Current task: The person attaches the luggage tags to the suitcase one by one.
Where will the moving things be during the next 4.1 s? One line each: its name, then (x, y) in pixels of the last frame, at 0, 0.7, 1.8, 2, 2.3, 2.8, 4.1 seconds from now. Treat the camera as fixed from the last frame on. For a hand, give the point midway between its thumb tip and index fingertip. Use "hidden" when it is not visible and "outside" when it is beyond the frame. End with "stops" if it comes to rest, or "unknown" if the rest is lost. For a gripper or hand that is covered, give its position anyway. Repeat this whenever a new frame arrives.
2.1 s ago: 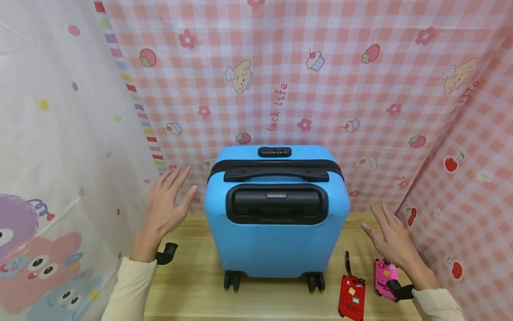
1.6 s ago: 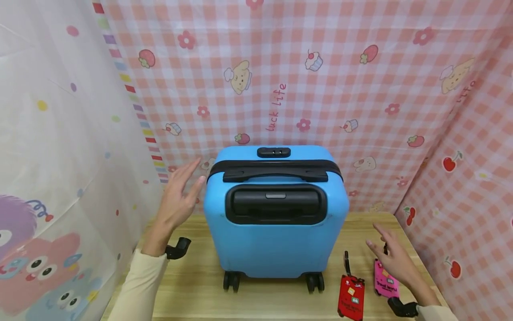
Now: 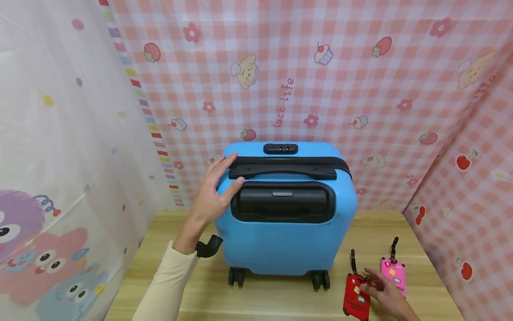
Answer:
red luggage tag: (357, 297) (357, 297) (356, 292) (355, 292) (356, 291) (357, 288) (375, 235)
right hand: (355, 272) (352, 275) (350, 273) (350, 273) (350, 272) (353, 265) (376, 211)

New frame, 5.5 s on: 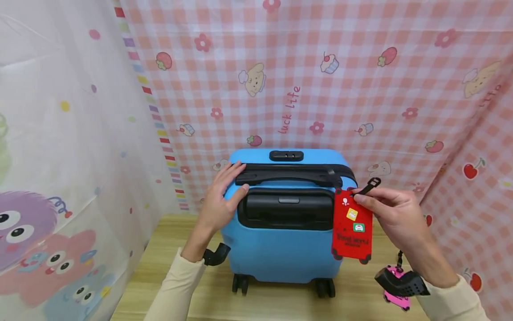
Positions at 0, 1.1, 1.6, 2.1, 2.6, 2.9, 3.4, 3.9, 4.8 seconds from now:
red luggage tag: (353, 225) (324, 234) (305, 228) (287, 221) (285, 220) (285, 219) (285, 221) (283, 221) (267, 216)
left hand: (246, 174) (247, 174) (252, 168) (261, 165) (273, 172) (275, 173) (274, 174) (271, 171) (266, 163)
right hand: (350, 195) (316, 199) (297, 194) (284, 191) (282, 190) (282, 190) (282, 190) (282, 191) (269, 193)

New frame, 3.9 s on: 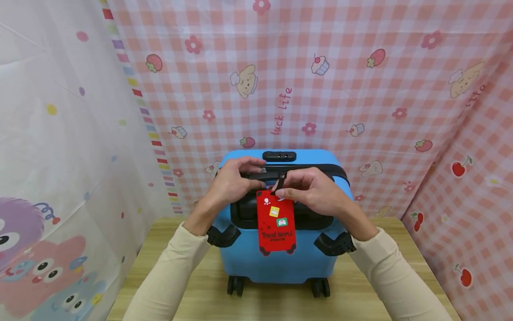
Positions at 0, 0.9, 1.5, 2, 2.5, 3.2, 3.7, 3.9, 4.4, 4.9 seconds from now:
red luggage tag: (277, 222) (261, 217) (259, 218) (257, 217) stops
left hand: (264, 172) (259, 164) (257, 160) (260, 162) (259, 165) (258, 166) (260, 168) stops
right hand: (274, 192) (262, 194) (254, 192) (256, 191) (260, 187) (267, 169) (265, 171) stops

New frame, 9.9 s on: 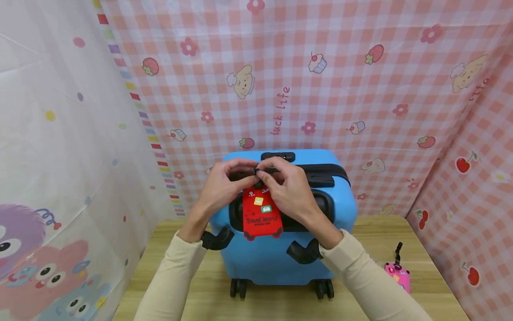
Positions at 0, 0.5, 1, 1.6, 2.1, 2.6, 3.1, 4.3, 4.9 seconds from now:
right hand: (256, 171) (258, 167) (259, 167) (263, 164) (265, 165) (262, 168) (261, 169) (260, 172) (259, 175)

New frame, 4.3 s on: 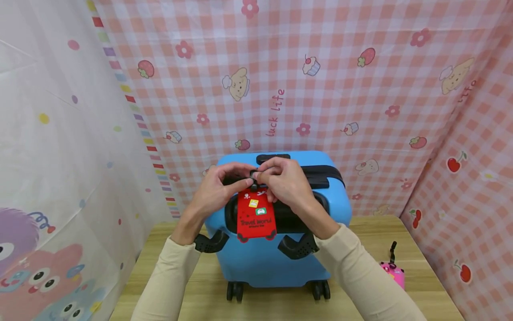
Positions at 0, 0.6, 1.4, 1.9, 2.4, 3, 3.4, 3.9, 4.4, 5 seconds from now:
left hand: (253, 175) (252, 175) (252, 174) (252, 173) (252, 173) (252, 172) (251, 171) (250, 169) (249, 167) (240, 173)

